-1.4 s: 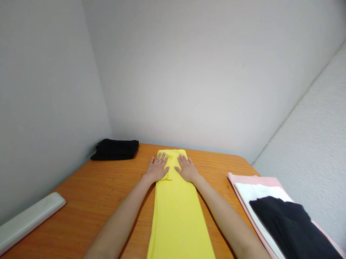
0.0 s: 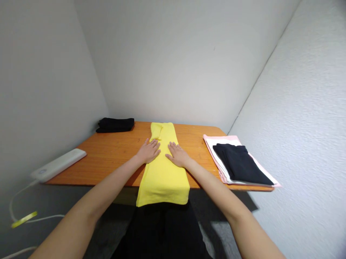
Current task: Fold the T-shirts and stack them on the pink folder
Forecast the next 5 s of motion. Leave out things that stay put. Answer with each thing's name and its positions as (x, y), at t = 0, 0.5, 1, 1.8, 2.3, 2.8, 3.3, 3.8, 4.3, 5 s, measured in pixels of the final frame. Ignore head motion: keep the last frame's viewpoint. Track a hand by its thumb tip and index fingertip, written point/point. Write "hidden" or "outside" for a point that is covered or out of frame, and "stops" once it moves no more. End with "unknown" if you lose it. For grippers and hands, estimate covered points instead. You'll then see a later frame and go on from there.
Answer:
yellow T-shirt: (163, 161) (164, 161) (163, 160) (166, 162) (168, 162) (166, 167) (163, 166) (164, 165) (165, 172) (188, 173)
left hand: (160, 151)/(161, 145) (163, 177)/(164, 163) (137, 187)/(158, 183) unknown
right hand: (166, 156)/(168, 146) (172, 181)/(170, 164) (188, 184)/(176, 177) unknown

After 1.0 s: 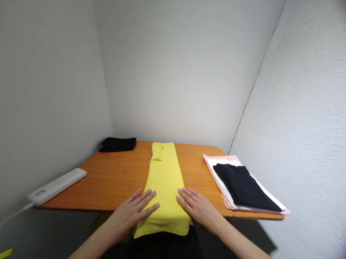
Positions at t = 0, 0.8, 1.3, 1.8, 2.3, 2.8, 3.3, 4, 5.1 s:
yellow T-shirt: (164, 181) (167, 182) (169, 183) (167, 188) (166, 186) (167, 186) (171, 195) (203, 195) (247, 178)

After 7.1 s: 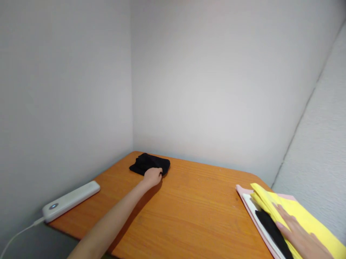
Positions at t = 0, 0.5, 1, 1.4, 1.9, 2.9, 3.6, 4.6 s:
black T-shirt with white logo: (150, 164) (181, 228) (166, 228) (167, 231) outside outside (179, 223) (179, 219)
left hand: (161, 176)/(161, 176) (148, 222)/(153, 231) (192, 229)/(187, 242) (188, 246)/(191, 239) (166, 233)/(169, 217) (108, 145)/(110, 134) (158, 182)/(156, 174) (164, 183)/(165, 173)

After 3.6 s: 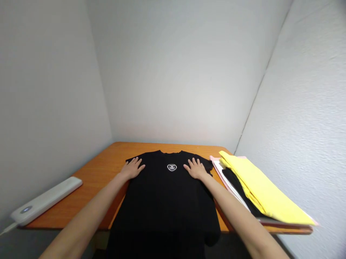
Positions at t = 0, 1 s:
left hand: (145, 165)/(141, 160) (150, 165)/(150, 157)

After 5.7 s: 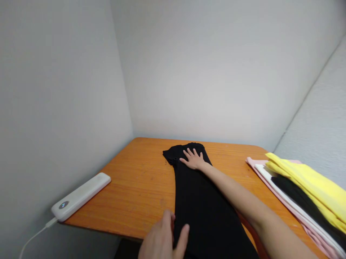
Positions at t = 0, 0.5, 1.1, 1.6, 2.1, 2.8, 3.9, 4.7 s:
black T-shirt with white logo: (201, 201) (194, 194) (193, 191) (193, 193) (199, 182) (201, 185) (210, 210) (205, 201)
left hand: (180, 216)/(176, 218) (166, 151)/(163, 153) (168, 149)/(166, 151) (181, 142)/(178, 141) (185, 153)/(190, 153) (196, 157)/(195, 152) (182, 253)/(199, 251) (188, 164)/(185, 165)
right hand: (180, 159)/(184, 151) (181, 159)/(184, 151) (179, 163)/(184, 151) (173, 177)/(177, 162) (169, 202)/(170, 175) (169, 211)/(170, 179) outside/(234, 241) (222, 169)/(223, 176)

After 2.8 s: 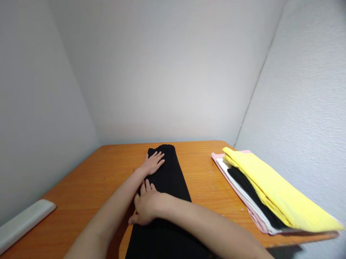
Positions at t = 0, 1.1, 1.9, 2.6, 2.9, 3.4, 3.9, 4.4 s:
black T-shirt with white logo: (169, 189) (167, 218) (168, 206) (166, 214) (165, 215) (167, 233) (180, 245) (290, 216)
left hand: (165, 161)/(165, 155) outside (149, 172)/(149, 173) (166, 185)/(166, 173) (166, 185)/(166, 172) (165, 199)/(164, 182) (170, 201)/(161, 197) (255, 165)/(234, 154)
right hand: (128, 228)/(134, 190) outside/(189, 244) (184, 170)/(187, 177) (168, 187)/(172, 172) (168, 187)/(172, 172) (179, 210)/(184, 193) (208, 249)/(220, 235) (344, 221)/outside

